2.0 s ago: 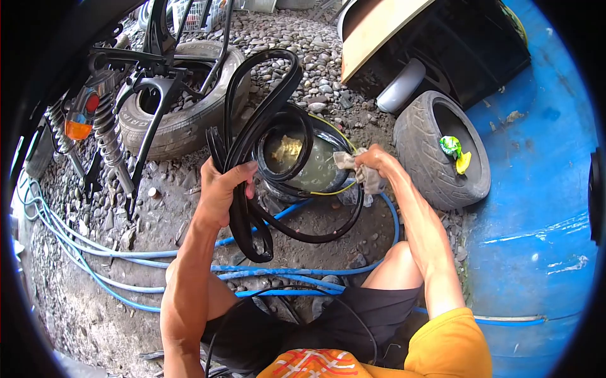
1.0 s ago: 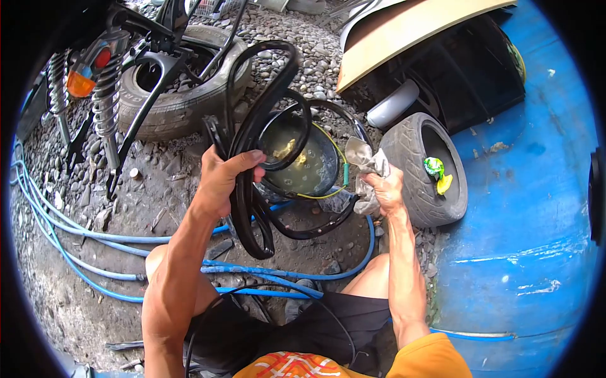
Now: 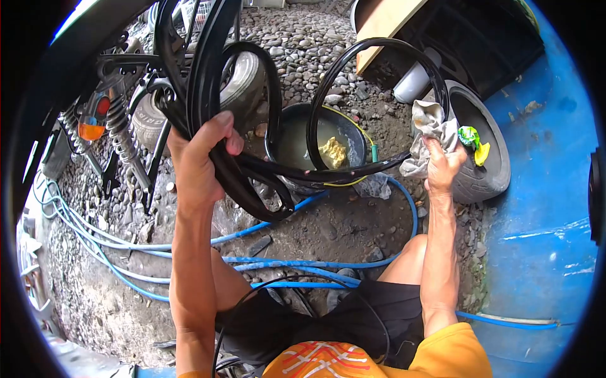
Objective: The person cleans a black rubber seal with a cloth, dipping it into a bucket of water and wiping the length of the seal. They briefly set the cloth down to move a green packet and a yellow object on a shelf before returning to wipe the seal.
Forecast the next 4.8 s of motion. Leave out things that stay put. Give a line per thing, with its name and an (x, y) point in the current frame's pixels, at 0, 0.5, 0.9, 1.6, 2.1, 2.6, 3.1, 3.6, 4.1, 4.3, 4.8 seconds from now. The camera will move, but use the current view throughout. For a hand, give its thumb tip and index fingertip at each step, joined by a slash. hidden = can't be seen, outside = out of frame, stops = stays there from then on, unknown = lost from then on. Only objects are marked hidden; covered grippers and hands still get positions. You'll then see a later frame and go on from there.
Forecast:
black rubber seal: (265, 132) (343, 98) (330, 116) (321, 144) (327, 139) (339, 142) (337, 131) (346, 135) (329, 127) (326, 134) (323, 133)
grey-white cloth: (428, 134) (464, 138) (496, 131) (477, 113) (486, 121) (474, 123) (440, 136) (440, 150) (417, 146) (415, 141) (397, 140)
left hand: (224, 114)/(224, 120) outside/(316, 5) (263, 60)/(264, 72) (278, 134)/(267, 131) (289, 128)/(271, 127) (293, 129)/(277, 139) (300, 149)/(289, 151) (305, 156)/(296, 157) (301, 124)/(278, 117) (290, 89)/(275, 75) (311, 106)/(319, 78)
right hand: (426, 136)/(434, 125) (464, 133)/(471, 126) (495, 121)/(499, 115) (476, 100)/(479, 94) (485, 110)/(487, 102) (475, 111)/(475, 104) (444, 130)/(444, 120) (439, 140)/(441, 132) (417, 141)/(421, 136) (413, 136)/(416, 132) (409, 149)/(403, 137)

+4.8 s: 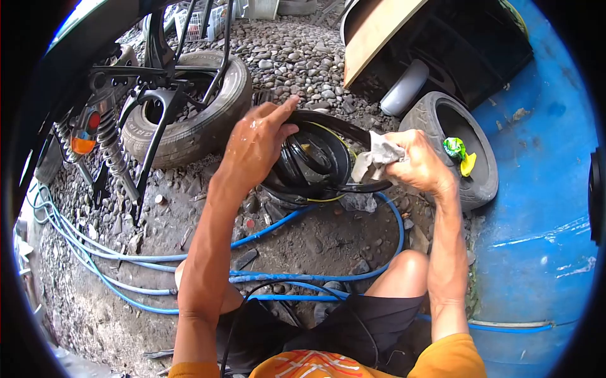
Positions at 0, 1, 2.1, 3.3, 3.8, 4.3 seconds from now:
black rubber seal: (303, 151) (285, 157) (305, 141) (297, 155) (292, 155) (294, 164)
grey-white cloth: (377, 157) (326, 143) (301, 159) (285, 206) (288, 235) (312, 197)
left hand: (291, 125)/(299, 97) (269, 167)/(282, 161) (290, 179)/(297, 162) (276, 168)/(291, 167) (270, 158)/(288, 159) (270, 154)/(290, 159)
right hand: (389, 165)/(384, 153) (331, 147)/(338, 131) (305, 166)/(305, 158) (286, 208)/(286, 198) (294, 235)/(295, 226) (308, 207)/(306, 197)

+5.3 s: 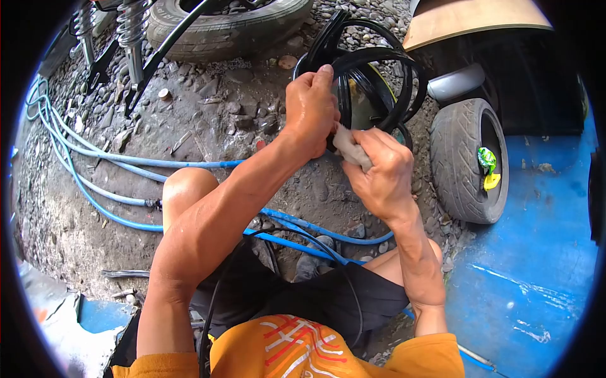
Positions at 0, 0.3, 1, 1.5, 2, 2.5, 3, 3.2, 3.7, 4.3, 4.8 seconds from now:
black rubber seal: (355, 80) (347, 78) (362, 82) (367, 82) (377, 99) (389, 98) (369, 94) (375, 99) (382, 113) (375, 113) (381, 121)
grey-white cloth: (350, 147) (363, 149) (354, 143) (352, 147) (372, 127) (362, 138) (389, 150) (386, 144) (388, 142) (411, 138) (401, 137)
left hand: (328, 65)/(334, 81) (320, 55)/(327, 74) (341, 73)/(346, 91) (354, 86)/(359, 104) (363, 100)/(380, 110) (370, 99)/(378, 113) (356, 86)/(362, 87) (366, 96)/(367, 97) (374, 121)/(374, 112) (365, 116)/(373, 111) (368, 130)/(377, 119)
right hand: (351, 155)/(353, 140) (358, 155)/(361, 147) (348, 153)/(359, 151) (347, 150)/(356, 146) (361, 133)/(373, 132) (354, 141)/(367, 143) (384, 128)/(383, 129) (391, 118)/(389, 117) (392, 119)/(388, 120) (415, 115)/(414, 113) (408, 113)/(405, 115)

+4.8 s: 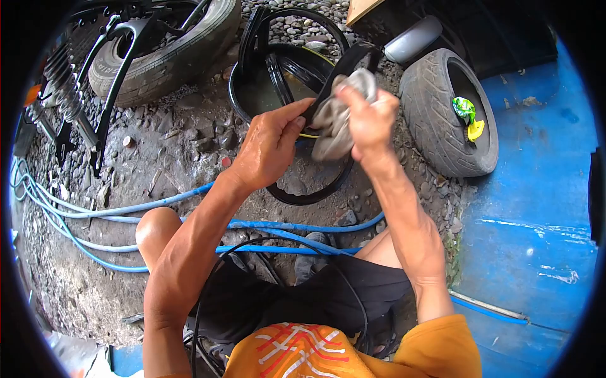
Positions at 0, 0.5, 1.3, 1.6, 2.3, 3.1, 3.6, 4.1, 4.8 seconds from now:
black rubber seal: (312, 106) (317, 106) (302, 93) (306, 102) (317, 106) (301, 98) (317, 112) (300, 102) (311, 105)
grey-white cloth: (341, 115) (348, 110) (348, 113) (340, 109) (348, 107) (319, 98) (357, 77) (326, 105) (341, 105)
left hand: (299, 120)/(310, 104) (301, 121)/(313, 103) (288, 103)/(301, 89) (298, 112)/(307, 98) (306, 122)/(318, 103) (301, 124)/(314, 108) (309, 125)/(322, 109) (302, 120)/(317, 106) (306, 135)/(321, 103)
right hand: (340, 86)/(339, 90) (343, 84)/(342, 89) (352, 83)/(345, 81) (337, 83)/(337, 85) (345, 78)/(343, 82) (317, 98)/(329, 97) (344, 72)/(356, 80) (317, 105)/(329, 103) (334, 94)/(346, 95)

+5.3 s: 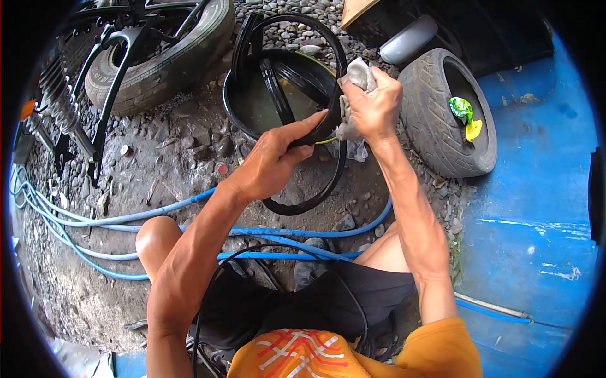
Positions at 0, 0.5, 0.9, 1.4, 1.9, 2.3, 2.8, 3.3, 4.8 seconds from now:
black rubber seal: (312, 118) (296, 114) (298, 115) (312, 117) (281, 110) (255, 86) (256, 92) (253, 99) (237, 110)
grey-white cloth: (356, 90) (325, 123) (330, 115) (352, 88) (316, 127) (325, 115) hidden hidden (269, 110)
left hand: (304, 149)/(321, 111) (299, 150)/(314, 112) (297, 150)/(312, 116) (302, 152)/(319, 120) (292, 154)/(310, 122) (262, 105)/(263, 77) (248, 138)/(250, 102) (227, 117)/(234, 97) (197, 95)/(216, 80)
right hand: (340, 88)/(351, 89) (322, 110)/(334, 111) (328, 104)/(339, 104) (339, 91)/(350, 94) (311, 119)/(317, 118) (326, 93)/(328, 91) (288, 124)/(293, 118) (283, 115)/(286, 106) (262, 88)/(262, 82)

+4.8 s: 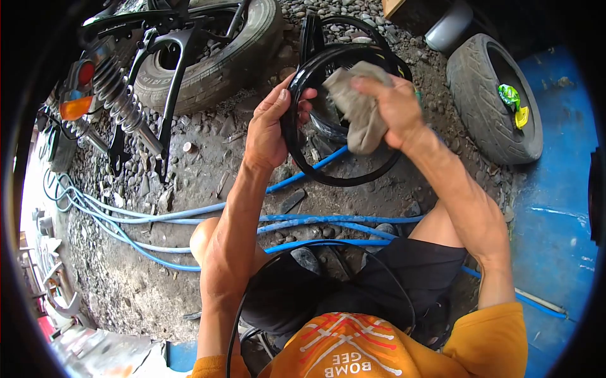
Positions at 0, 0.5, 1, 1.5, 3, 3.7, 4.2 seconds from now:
black rubber seal: (327, 104) (336, 102) (338, 100) (330, 101) (363, 95) (361, 97) (379, 101)
grey-white cloth: (360, 104) (311, 109) (298, 115) (295, 168) (302, 111) (299, 125) (328, 104)
left hand: (286, 90)/(300, 75) (280, 96)/(294, 80) (282, 92)/(297, 76) (281, 100)/(298, 83) (280, 107)/(301, 100) (271, 108)/(289, 91) (302, 110)/(326, 101)
right hand: (352, 84)/(349, 78) (309, 122)/(309, 114) (296, 135)/(297, 124) (300, 165)/(301, 157) (307, 119)/(311, 103) (302, 136)/(303, 121) (325, 117)/(329, 104)

